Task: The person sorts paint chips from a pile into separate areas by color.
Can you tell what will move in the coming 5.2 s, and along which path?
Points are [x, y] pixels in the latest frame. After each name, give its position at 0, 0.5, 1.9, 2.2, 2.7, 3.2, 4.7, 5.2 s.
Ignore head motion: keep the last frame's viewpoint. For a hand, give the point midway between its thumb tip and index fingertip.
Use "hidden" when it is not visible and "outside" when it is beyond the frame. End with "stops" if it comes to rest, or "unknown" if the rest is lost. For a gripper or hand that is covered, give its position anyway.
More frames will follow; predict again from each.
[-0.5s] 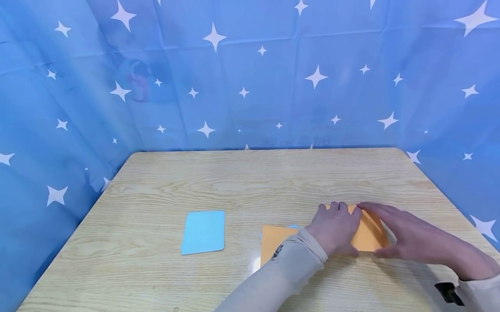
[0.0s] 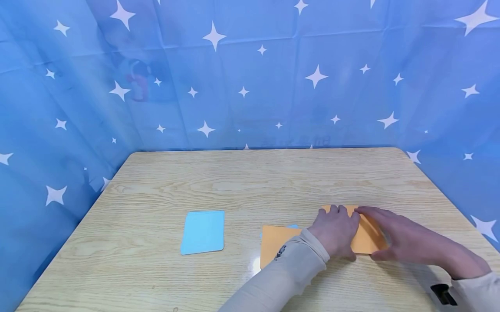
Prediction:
orange paint chip: [279, 245] [279, 245] [279, 245] [285, 253] [286, 256] [285, 250] [344, 227] [367, 227]
left hand: [363, 238] [340, 232] [276, 241] [278, 250] [280, 250] [279, 244] [333, 226] [356, 230]
right hand: [369, 233] [355, 227] [300, 239] [290, 255] [289, 255] [291, 250] [347, 226] [374, 229]

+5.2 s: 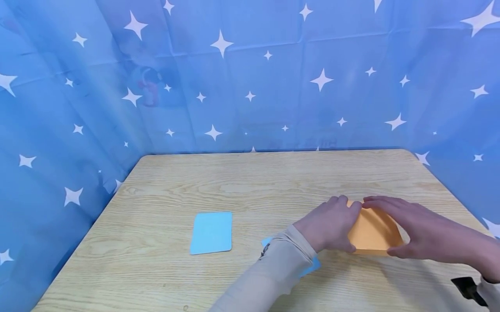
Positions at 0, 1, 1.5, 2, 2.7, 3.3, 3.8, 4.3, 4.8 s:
orange paint chip: [373, 227] [364, 232] stops
blue paint chip: [293, 257] [293, 257] [293, 257] [296, 256] [301, 248] [303, 245] [299, 244] [271, 227] [220, 220]
left hand: [363, 231] [344, 228] [293, 225] [288, 255] [293, 249] [296, 246] [292, 245] [265, 225] [220, 219]
right hand: [381, 231] [373, 232] [343, 228] [326, 233] [308, 249] [308, 245] [307, 240] [282, 222] [234, 214]

